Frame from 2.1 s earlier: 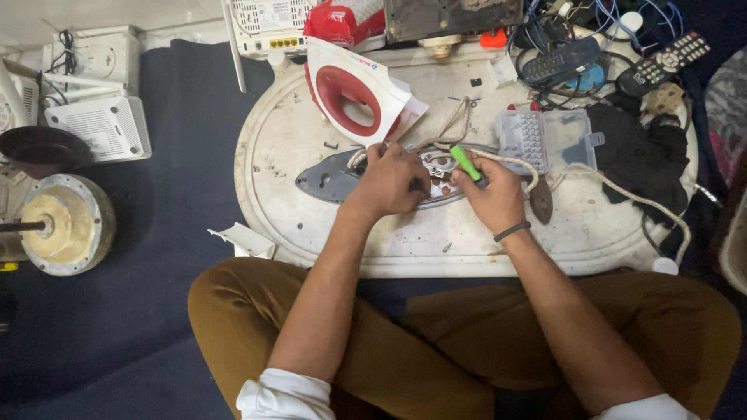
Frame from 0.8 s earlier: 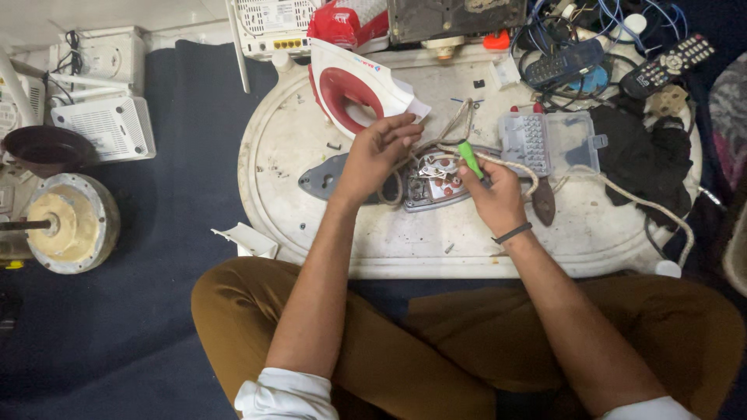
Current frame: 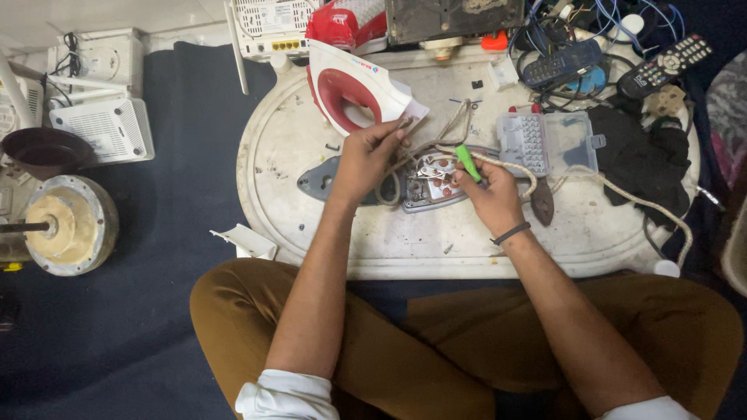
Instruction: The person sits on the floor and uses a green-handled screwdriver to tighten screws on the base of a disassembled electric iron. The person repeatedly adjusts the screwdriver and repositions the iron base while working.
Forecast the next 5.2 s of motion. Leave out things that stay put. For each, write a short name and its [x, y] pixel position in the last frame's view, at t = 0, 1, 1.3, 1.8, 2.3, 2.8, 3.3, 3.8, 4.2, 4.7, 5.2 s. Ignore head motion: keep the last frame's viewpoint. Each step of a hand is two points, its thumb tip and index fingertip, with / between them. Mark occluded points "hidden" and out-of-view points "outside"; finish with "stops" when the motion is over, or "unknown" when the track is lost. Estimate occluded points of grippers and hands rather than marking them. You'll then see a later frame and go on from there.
green-handled screwdriver: [469, 165] [440, 195] [444, 187] [447, 182] [447, 181] [465, 172] [480, 162] [453, 185] [440, 201] [451, 189] [467, 172]
left hand: [401, 134]/[408, 124] [406, 133]/[402, 131] [418, 175]/[415, 169] [429, 183]/[429, 177] [417, 190]/[428, 182] [427, 192]/[428, 184] [421, 188]/[426, 185] [423, 188]/[424, 183] [423, 188]/[423, 183] [429, 187]/[422, 183] [431, 187]/[430, 183]
right hand: [458, 174]/[458, 165] [432, 201]/[438, 188] [437, 192]/[442, 180] [438, 188]/[445, 175] [440, 186]/[447, 173] [454, 174]/[453, 167] [467, 168]/[463, 160] [437, 194]/[441, 174] [441, 205]/[432, 185] [434, 190]/[449, 194] [438, 186]/[441, 191]

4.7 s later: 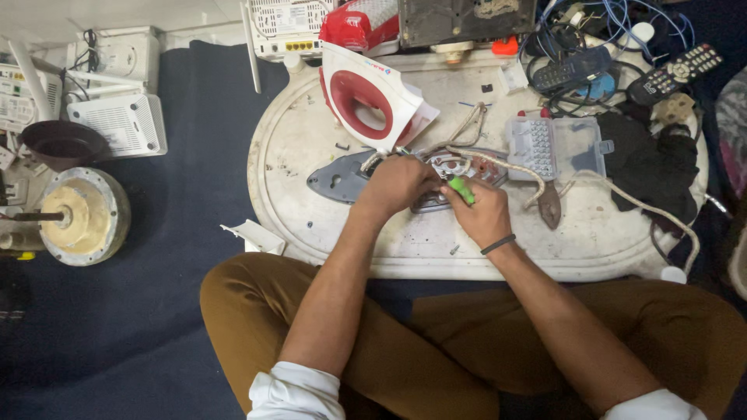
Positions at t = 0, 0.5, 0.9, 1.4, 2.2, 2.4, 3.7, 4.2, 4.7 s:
green-handled screwdriver: [462, 190] [478, 173] [472, 175] [476, 171] [459, 185] [460, 184] [463, 182] [462, 184] [457, 188]
left hand: [440, 188]/[433, 184] [442, 187]/[441, 183] [435, 194]/[438, 185] [437, 189]/[436, 185] [434, 190]/[434, 180] [434, 193]/[433, 182] [426, 171]/[429, 164] [428, 179]/[432, 175] [429, 183]/[431, 177]
right hand: [444, 190]/[459, 195] [449, 186]/[452, 192] [446, 188]/[449, 195] [449, 186]/[457, 193] [445, 197]/[449, 182] stops

